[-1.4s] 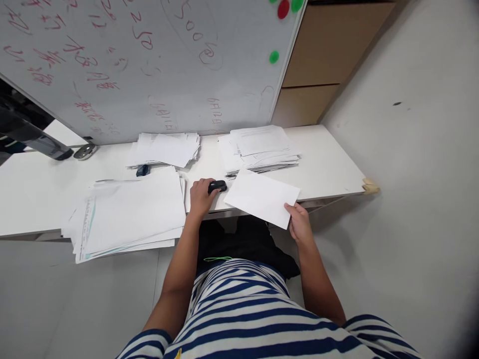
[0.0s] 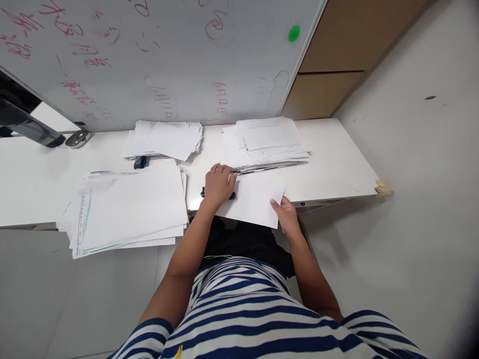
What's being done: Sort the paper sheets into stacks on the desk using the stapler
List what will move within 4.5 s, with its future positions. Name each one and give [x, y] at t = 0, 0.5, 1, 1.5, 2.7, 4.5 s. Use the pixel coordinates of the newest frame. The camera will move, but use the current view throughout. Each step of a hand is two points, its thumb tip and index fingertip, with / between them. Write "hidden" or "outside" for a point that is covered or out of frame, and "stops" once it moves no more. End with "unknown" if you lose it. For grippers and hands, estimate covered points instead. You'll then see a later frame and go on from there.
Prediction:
thin set of white paper sheets: [252, 201] [252, 202] [250, 202] [250, 200] [274, 197] hidden
left hand: [235, 174]/[234, 170] [243, 179]/[230, 161] [238, 174]/[228, 162] [230, 198]/[224, 190] [229, 193]/[220, 187] [231, 196]/[220, 190]
right hand: [272, 200]/[271, 195] [271, 200]/[271, 195] [270, 200]/[270, 195] [270, 200]/[269, 195] [302, 201]/[301, 195] unknown

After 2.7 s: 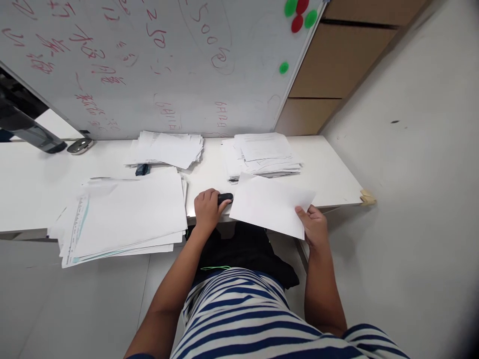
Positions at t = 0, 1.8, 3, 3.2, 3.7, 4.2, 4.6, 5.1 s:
thin set of white paper sheets: [271, 204] hidden [175, 147] stops

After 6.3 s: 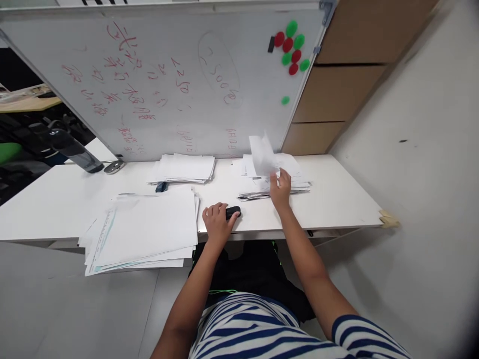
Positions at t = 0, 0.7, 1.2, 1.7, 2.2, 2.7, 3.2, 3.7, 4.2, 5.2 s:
thin set of white paper sheets: [264, 158] [254, 211] [260, 203] [274, 216] [267, 205] [266, 207] [257, 206] [282, 223] [270, 235] [263, 228]
left hand: [237, 212]/[228, 205] [235, 204]/[234, 207] [254, 216]/[253, 210] [257, 218]/[256, 211] [253, 215]/[249, 212] [252, 216]/[253, 212] [256, 216]/[255, 213] [248, 220]/[238, 201] [235, 218]/[234, 210] [250, 199]/[245, 210]
right hand: [274, 173]/[269, 175] [283, 211]/[273, 201] [273, 217]/[273, 211] [272, 218]/[272, 215] [277, 222]/[289, 211] [272, 213]/[288, 199] [281, 230]/[293, 218] [299, 239]/[298, 234] [292, 241]/[289, 238] [278, 217]/[287, 227]

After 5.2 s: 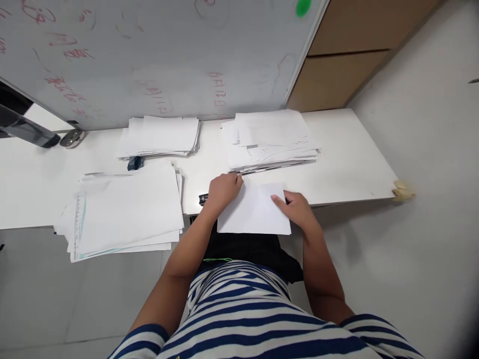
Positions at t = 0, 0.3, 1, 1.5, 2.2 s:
thin set of white paper sheets: [254, 208] [257, 208] [255, 203] [278, 200] [251, 182]
left hand: [240, 176]/[235, 188] [240, 177]/[236, 188] [227, 165]/[224, 181] [222, 185]/[218, 192] [222, 190]/[220, 189]
right hand: [273, 196]/[282, 206] [275, 191]/[285, 202] [277, 189]/[279, 197] [303, 187]/[304, 196] [281, 175]/[277, 178]

